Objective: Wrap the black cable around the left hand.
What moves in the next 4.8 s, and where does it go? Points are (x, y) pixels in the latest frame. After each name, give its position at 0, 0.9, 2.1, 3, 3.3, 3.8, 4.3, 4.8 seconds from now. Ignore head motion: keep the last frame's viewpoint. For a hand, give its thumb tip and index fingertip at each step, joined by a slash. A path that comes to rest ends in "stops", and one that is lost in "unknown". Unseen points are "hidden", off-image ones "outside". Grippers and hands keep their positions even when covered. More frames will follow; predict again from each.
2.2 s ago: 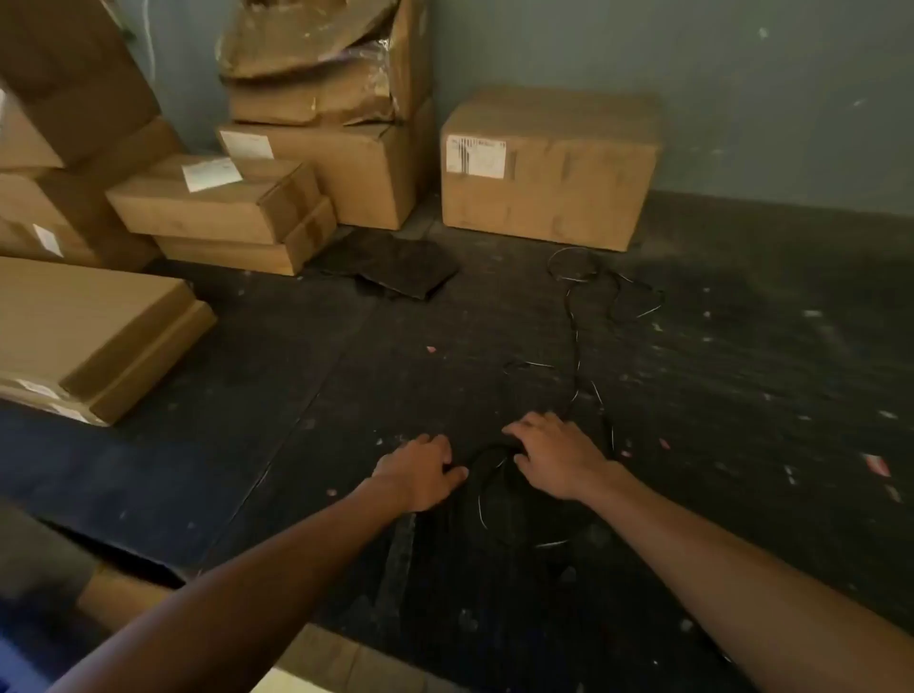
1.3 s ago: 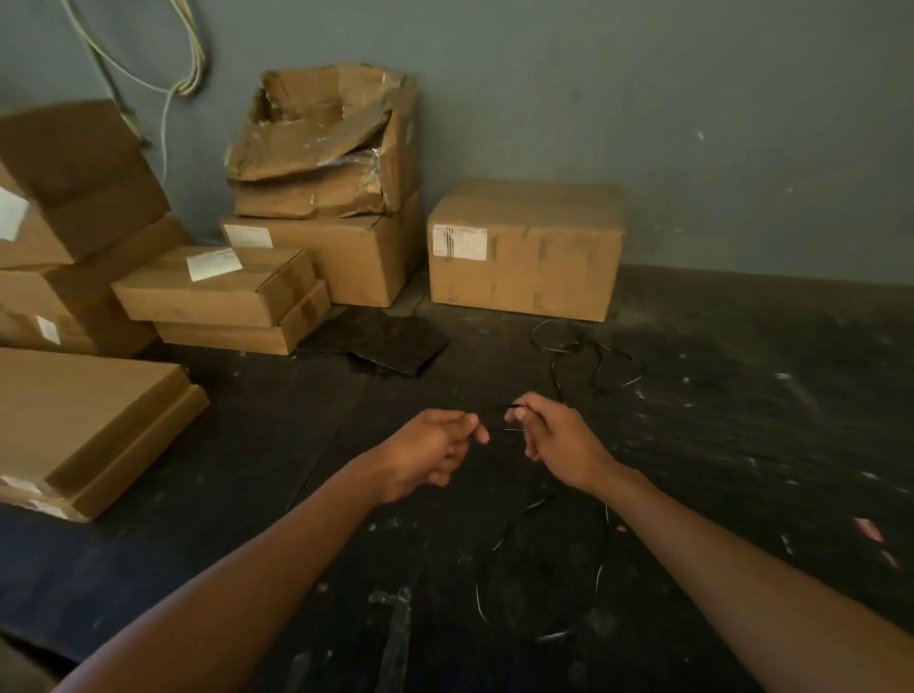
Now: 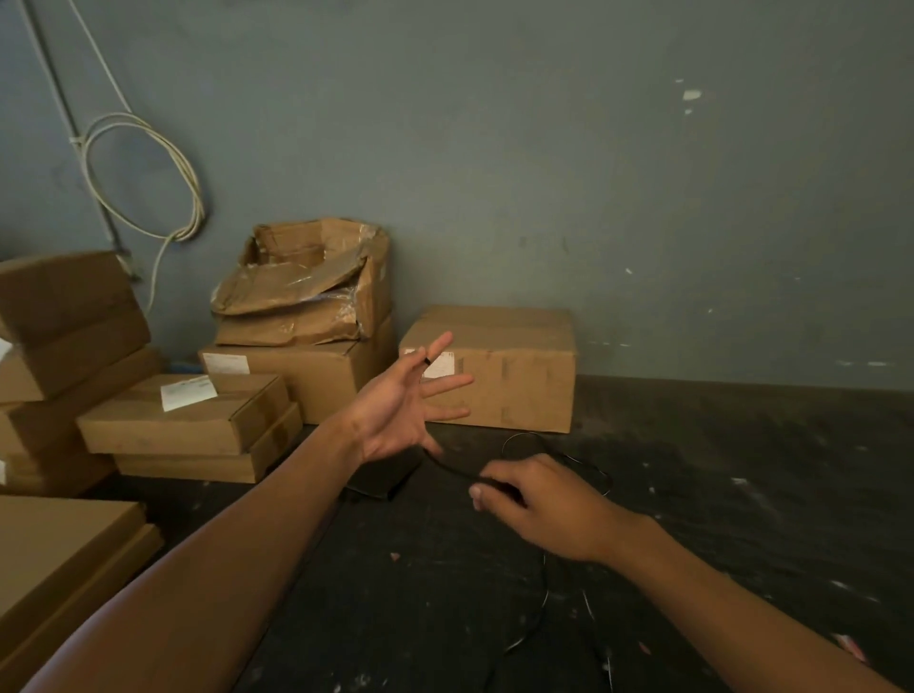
black cable: (521, 500) (517, 402) (484, 446) (516, 408) (514, 412) (481, 374) (450, 380) (491, 400)
left hand: (430, 350)/(455, 340) (519, 418)/(583, 418) (458, 298)/(502, 287) (527, 387)/(575, 394) (534, 393)/(594, 405) (478, 263)/(538, 248) (449, 297)/(488, 289) (501, 357)/(545, 358)
right hand: (471, 490)/(473, 505) (527, 368)/(522, 382) (480, 487)/(492, 504) (539, 337)/(551, 343) (545, 333)/(540, 345) (478, 448)/(465, 458) (480, 418)/(505, 452) (527, 325)/(537, 332)

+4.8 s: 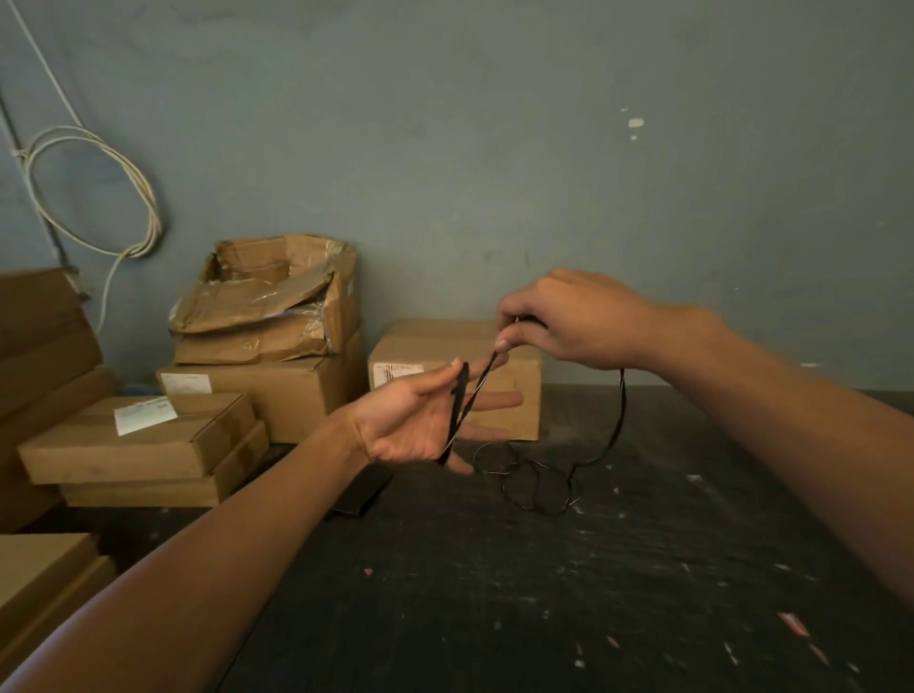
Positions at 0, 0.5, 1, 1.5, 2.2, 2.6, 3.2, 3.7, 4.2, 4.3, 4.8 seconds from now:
black cable: (460, 407) (480, 419) (454, 356) (423, 362) (458, 413) (464, 421) (466, 397) (421, 371) (431, 395) (440, 404) (463, 441)
left hand: (468, 365)/(510, 365) (499, 379)/(554, 376) (459, 289)/(515, 273) (407, 295)/(446, 280) (470, 364)/(513, 366) (478, 381)/(524, 387) (486, 344)/(545, 335) (418, 315)/(459, 302) (436, 341)/(472, 335) (444, 355)/(481, 352) (481, 403)/(521, 408)
right hand: (491, 334)/(500, 341) (511, 331)/(515, 342) (468, 445)/(456, 447) (437, 449)/(455, 469) (480, 349)/(494, 350) (498, 327)/(503, 323) (486, 406)/(471, 403) (426, 498)/(413, 495) (453, 420)/(462, 441) (467, 403)/(477, 424) (501, 338)/(507, 353)

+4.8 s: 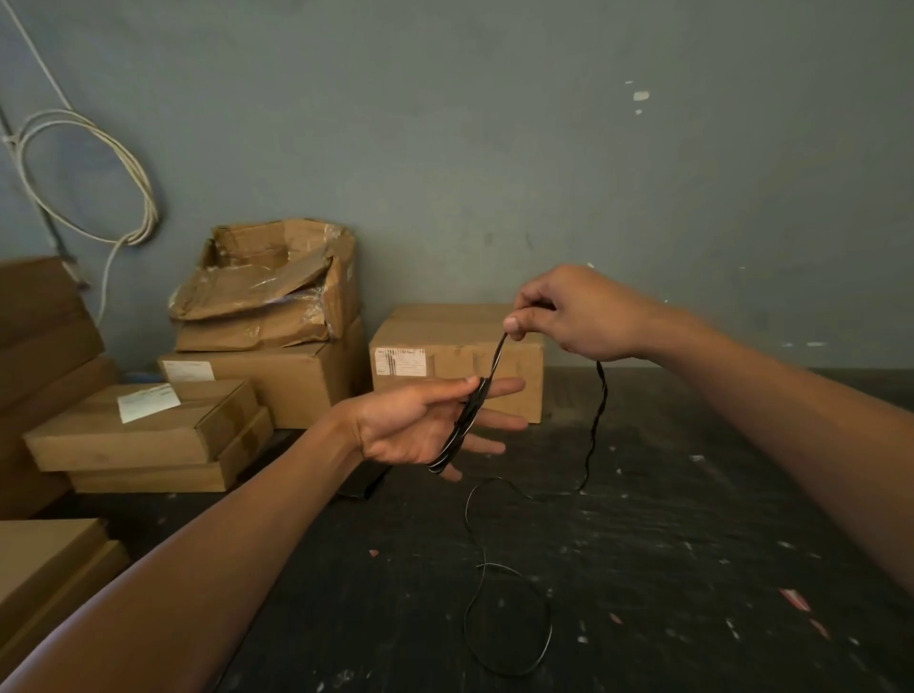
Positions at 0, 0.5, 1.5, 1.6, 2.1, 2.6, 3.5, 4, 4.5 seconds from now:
black cable: (464, 423) (478, 400) (466, 358) (467, 365) (462, 408) (486, 425) (446, 337) (448, 353) (482, 410)
left hand: (482, 385)/(523, 390) (501, 351)/(561, 348) (469, 302)/(511, 293) (468, 309)/(509, 304) (473, 365)/(508, 370) (505, 387)/(549, 393) (447, 285)/(497, 275) (440, 299)/(478, 293) (490, 365)/(527, 367)
right hand: (501, 318)/(508, 334) (516, 377)/(507, 390) (473, 438)/(476, 469) (475, 426)/(480, 458) (500, 311)/(502, 345) (518, 308)/(522, 324) (450, 450)/(440, 464) (460, 424)/(470, 446) (503, 337)/(517, 343)

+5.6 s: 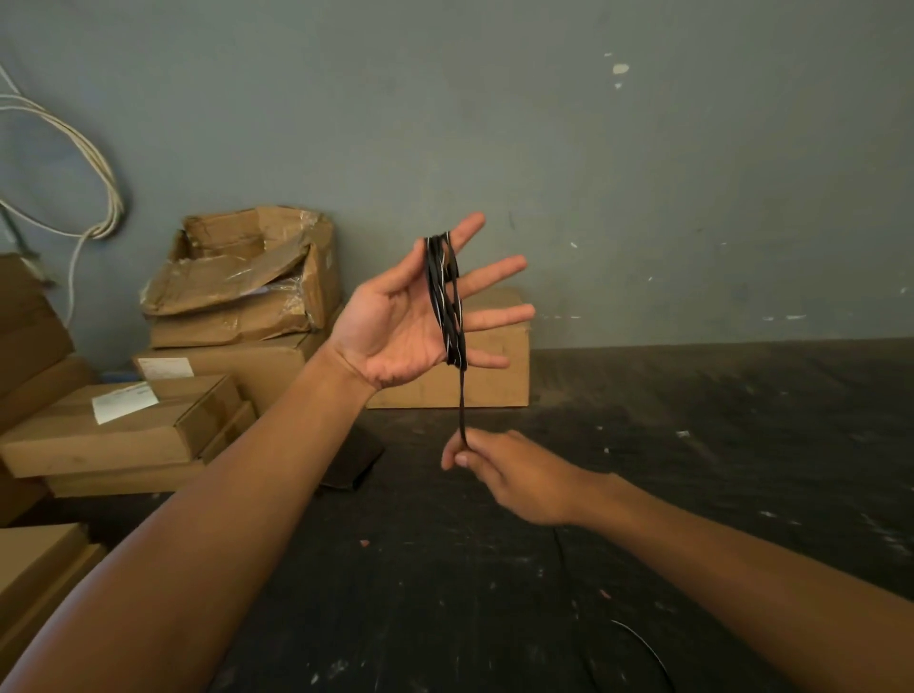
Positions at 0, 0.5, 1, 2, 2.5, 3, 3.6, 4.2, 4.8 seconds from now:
black cable: (446, 306) (422, 318) (436, 304) (457, 419) (443, 381) (433, 333) (432, 345) (456, 404) (473, 405)
left hand: (449, 254)/(504, 240) (411, 270)/(451, 257) (419, 258)/(458, 241) (473, 376)/(519, 376) (462, 336)/(527, 329) (434, 285)/(490, 273) (423, 297)/(464, 287) (465, 356)/(508, 358) (489, 365)/(552, 365)
right hand: (457, 454)/(442, 462) (444, 449)/(432, 455) (460, 455)/(452, 452) (478, 326)/(484, 336) (492, 373)/(477, 370) (450, 452)/(433, 453) (448, 423)/(454, 444) (483, 312)/(487, 319) (521, 307)/(525, 321)

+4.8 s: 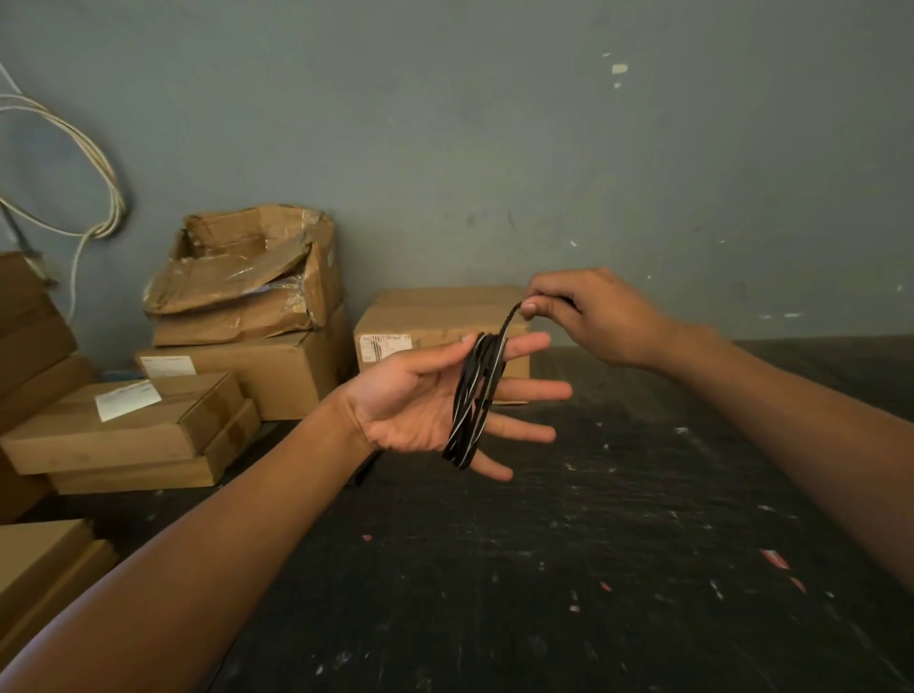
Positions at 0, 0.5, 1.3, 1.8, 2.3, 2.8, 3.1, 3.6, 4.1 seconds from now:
black cable: (476, 397) (452, 337) (418, 319) (445, 346) (461, 373) (473, 429) (479, 439) (496, 434) (504, 436)
left hand: (492, 356)/(553, 357) (461, 290)/(525, 281) (399, 274)/(439, 259) (434, 302)/(475, 290) (461, 330)/(497, 331) (496, 389)/(527, 411) (512, 402)/(535, 453) (513, 384)/(521, 432) (499, 378)/(501, 397)
right hand: (523, 302)/(526, 315) (477, 413)/(460, 418) (454, 419)/(441, 425) (478, 361)/(475, 367) (480, 368)/(478, 372) (491, 408)/(487, 345) (503, 437)/(491, 406) (506, 415)/(515, 405) (509, 401)/(512, 394)

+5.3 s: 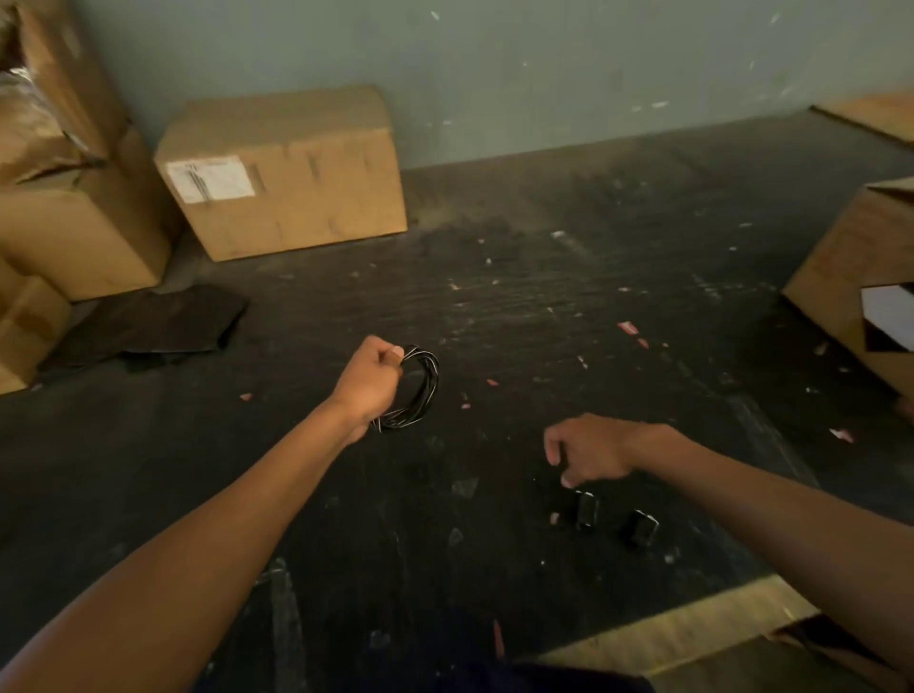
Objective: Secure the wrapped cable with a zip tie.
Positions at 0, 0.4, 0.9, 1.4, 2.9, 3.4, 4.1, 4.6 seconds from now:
black cable: (408, 389) (413, 411) (402, 418) (410, 395) (401, 327) (416, 322) (399, 324) (401, 342)
black zip tie: (586, 510) (583, 511) (496, 443) (414, 354) (433, 366) (421, 344) (408, 311) (402, 299)
left hand: (395, 347)/(402, 357) (400, 370)/(409, 380) (390, 375)/(400, 381) (405, 335)/(422, 354) (375, 291)/(386, 302) (400, 305)/(402, 308) (394, 312)/(400, 308) (401, 320)/(408, 313)
right hand: (561, 482)/(549, 462) (585, 502)/(569, 493) (509, 439)/(492, 435) (424, 350)/(417, 343) (414, 351)/(407, 346) (405, 337)/(401, 343) (415, 334)/(399, 323) (416, 326)/(411, 307)

